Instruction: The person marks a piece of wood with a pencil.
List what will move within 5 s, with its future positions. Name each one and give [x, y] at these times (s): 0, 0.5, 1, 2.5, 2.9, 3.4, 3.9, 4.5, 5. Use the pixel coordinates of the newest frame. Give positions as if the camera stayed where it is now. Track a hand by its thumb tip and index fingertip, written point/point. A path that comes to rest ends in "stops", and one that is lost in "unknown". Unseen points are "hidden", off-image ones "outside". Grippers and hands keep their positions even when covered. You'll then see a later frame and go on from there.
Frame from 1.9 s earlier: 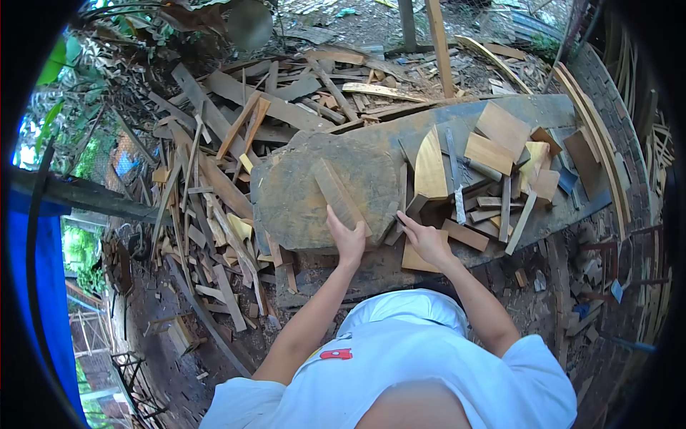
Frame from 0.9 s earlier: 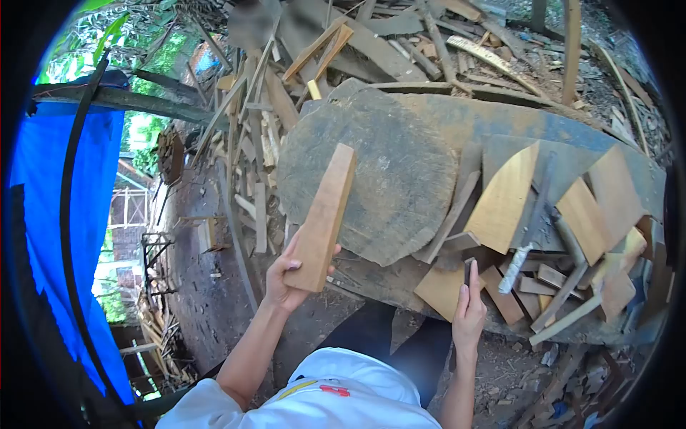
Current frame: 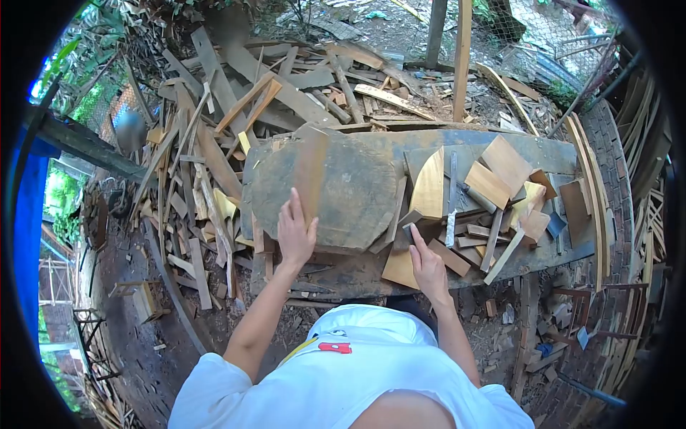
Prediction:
light brown tapered wood block: [310, 175] [310, 193] [308, 206] [487, 171] [488, 177] stops
wide-bladed knife with brown handle: [409, 232] [391, 232] [360, 169] [375, 180] stops
thin pale wood strip: [505, 255] [505, 255] [505, 255] [505, 255] [509, 249] [523, 238] [515, 218] [510, 229] [510, 229]
left hand: [316, 220]/[292, 189] [289, 208]/[306, 204] [293, 222]/[304, 222] [402, 218]/[403, 213] [383, 204]/[379, 194] [402, 209]/[401, 202] [392, 216]/[389, 208] [395, 211]/[392, 203] [397, 209]/[392, 202]
right hand: [412, 249]/[415, 225] [395, 245]/[396, 225] [355, 186]/[355, 174] [495, 198]/[502, 184] [509, 243]/[521, 242] [517, 247]/[521, 245] [505, 237]/[513, 226] [482, 221]/[484, 219] [470, 194]/[473, 185]

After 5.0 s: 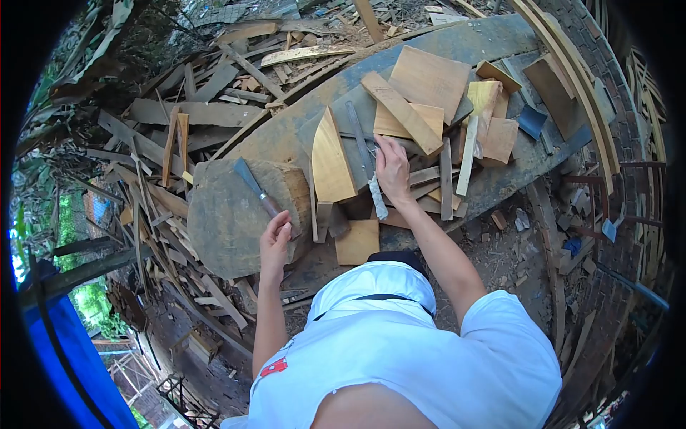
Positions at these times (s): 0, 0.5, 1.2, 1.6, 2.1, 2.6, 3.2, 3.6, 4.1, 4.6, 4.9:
long metal blade with white wrapped handle: [366, 159] [362, 153] [346, 146] stops
dark flat wood slat: [323, 221] [323, 221] [323, 221] [323, 221] [323, 221] [323, 221] [323, 221] [323, 221] [323, 221] [333, 220] [337, 219]
thin tool with grey handle: [395, 143] [395, 143] [382, 140] [382, 144] [382, 150] [389, 149] stops
left hand: [289, 224]/[287, 212] [291, 220]/[288, 207] [291, 221]/[290, 207] [289, 222]/[288, 209] [287, 221]/[287, 209] [283, 227]/[265, 209] [284, 245]/[271, 226] [287, 270]/[272, 255] [294, 288]/[280, 273] [302, 278]/[299, 261] [282, 303]/[279, 289]
right hand: [380, 151]/[379, 138] [367, 198]/[373, 196] [388, 148]/[388, 145] [387, 151]/[393, 146] [384, 157]/[392, 153] [368, 214]/[379, 211] [339, 196]/[339, 205] [333, 243]/[346, 209] [345, 240]/[355, 214] [335, 250]/[355, 224] [340, 247]/[354, 223]

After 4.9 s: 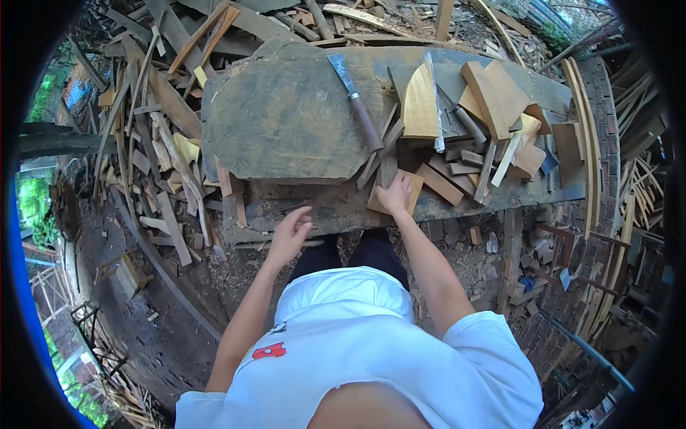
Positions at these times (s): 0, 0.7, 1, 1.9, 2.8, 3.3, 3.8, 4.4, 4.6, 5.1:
wide-bladed knife with brown handle: [354, 98] [354, 98] [354, 98] [304, 166] [330, 98] [345, 105] stops
long metal blade with white wrapped handle: [434, 102] [434, 102] [434, 102] [434, 102] [434, 102] [435, 93] [460, 112] [215, 149] [260, 132] [231, 142]
weathered grey-brown wood block: hidden [428, 231] [388, 171] [285, 160] [278, 165] [248, 164] [214, 182] [206, 195] stops
dark flat wood slat: [389, 161] [375, 210] [375, 210] [375, 210] [375, 210] [375, 210] [375, 210] [375, 210] hidden hidden
left hand: [309, 227]/[309, 209] [367, 243]/[371, 231] [393, 240]/[399, 200] [267, 163]/[297, 163] [260, 167]/[292, 171] [210, 212]/[224, 186] [200, 230]/[192, 183] [213, 231]/[183, 196] [211, 229]/[185, 201] [209, 227]/[184, 202]
right hand: [378, 190]/[401, 172] [446, 276]/[419, 259] [382, 272]/[393, 224] [322, 206]/[310, 169] [323, 115]/[330, 98] [436, 144]/[444, 126] [472, 130]/[464, 127] [264, 200]/[240, 176] [273, 161]/[257, 136] [271, 188]/[250, 166]

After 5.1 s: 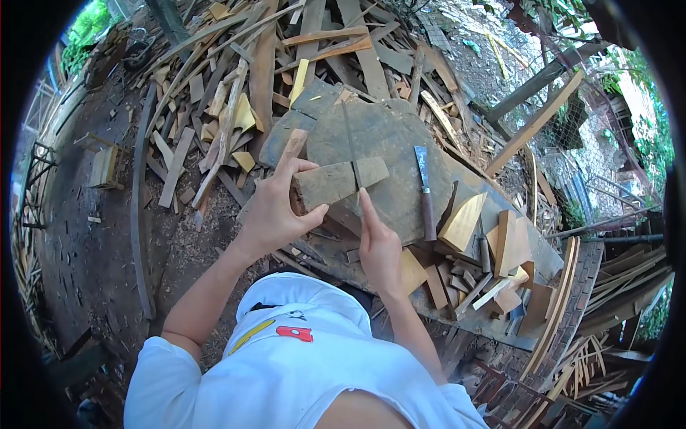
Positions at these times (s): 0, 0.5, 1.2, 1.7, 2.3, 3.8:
long metal blade with white wrapped handle: [353, 156] [373, 162] [378, 162] [372, 162] [382, 160] [383, 160]
left hand: [321, 208]/[311, 170] [323, 205]/[314, 168] [326, 199]/[315, 161] [320, 197]/[312, 157] [320, 198]/[316, 160] [321, 196]/[318, 156]
right hand: [369, 216]/[368, 188] [377, 198]/[380, 168] [380, 196]/[384, 169] [380, 202]/[382, 177] [387, 191]/[389, 168] [385, 189]/[388, 166]

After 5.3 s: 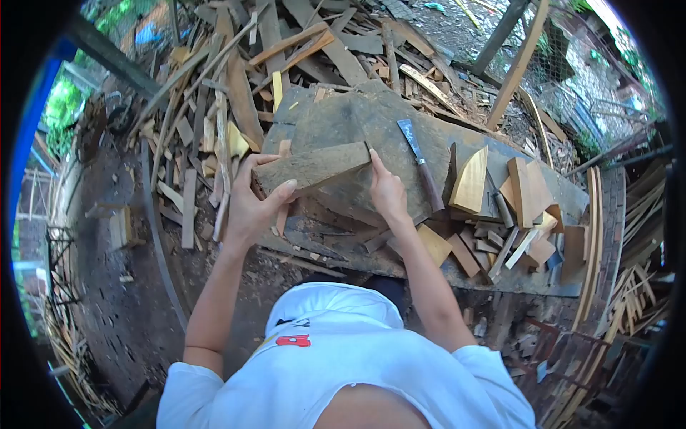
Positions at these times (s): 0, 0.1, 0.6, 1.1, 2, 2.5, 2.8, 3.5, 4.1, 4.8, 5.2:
long metal blade with white wrapped handle: [366, 145] [360, 144] [363, 125] [377, 133] [361, 131] [370, 128] [370, 130] [378, 136] [403, 143] [387, 129] [391, 202]
weathered grey-brown wood block: [312, 169] [316, 164] [324, 144] [322, 148] [320, 151] [323, 153] [328, 151] [328, 153] [320, 158] [304, 183] [322, 172]
left hand: [293, 186]/[282, 162] [292, 175]/[280, 152] [284, 144]/[279, 125] [288, 155]/[282, 134] [281, 156]/[275, 137] [290, 160]/[283, 140] [294, 162]/[287, 140] [295, 162]/[288, 140] [281, 171]/[270, 152] [253, 194]/[250, 169] [274, 135]/[280, 111]
right hand: [376, 176]/[374, 152] [368, 179]/[367, 153] [363, 181]/[364, 154] [376, 167]/[378, 144] [363, 184]/[360, 158] [371, 169]/[372, 147] [369, 179]/[369, 157] [375, 188]/[377, 162] [378, 290]/[371, 280] [397, 164]/[399, 156] [369, 195]/[366, 201]

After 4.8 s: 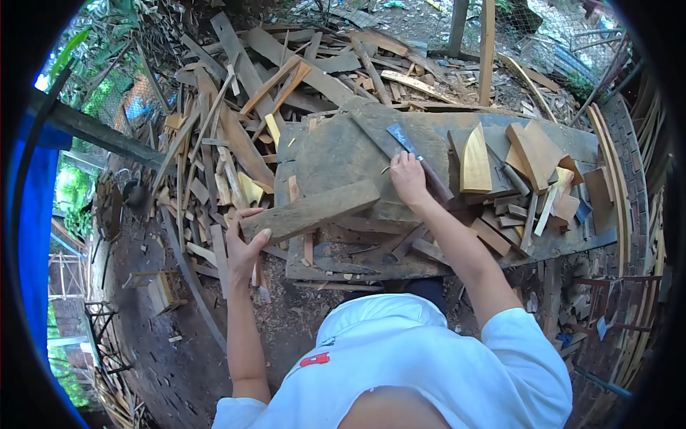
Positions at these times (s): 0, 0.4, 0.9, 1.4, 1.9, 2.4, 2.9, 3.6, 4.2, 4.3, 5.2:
long metal blade with white wrapped handle: [375, 139] [393, 206] [396, 223] [401, 182] [331, 162] [318, 158] [327, 140] [326, 135] [327, 139] [326, 134] [321, 136]
weathered grey-brown wood block: [311, 211] [323, 197] [373, 189] [323, 179] [316, 179] [316, 184] [314, 174] [316, 168] stops
left hand: [268, 232]/[260, 212] [271, 176]/[271, 155] [366, 238]/[355, 198] [289, 207]/[292, 188] [286, 207]/[286, 187] [294, 210]/[287, 187] [286, 187]/[292, 171] [284, 178]/[293, 162] [285, 177]/[296, 160] [287, 173]/[297, 155] [283, 179]/[292, 163]
right hand: [398, 169]/[398, 161] [375, 205]/[376, 212] [368, 229]/[365, 234] [409, 209]/[412, 209] [356, 207]/[351, 183] [346, 205]/[335, 178] [345, 183]/[339, 155] [341, 174]/[337, 149] [343, 176]/[335, 151] [341, 175]/[334, 149] [338, 182]/[329, 150]

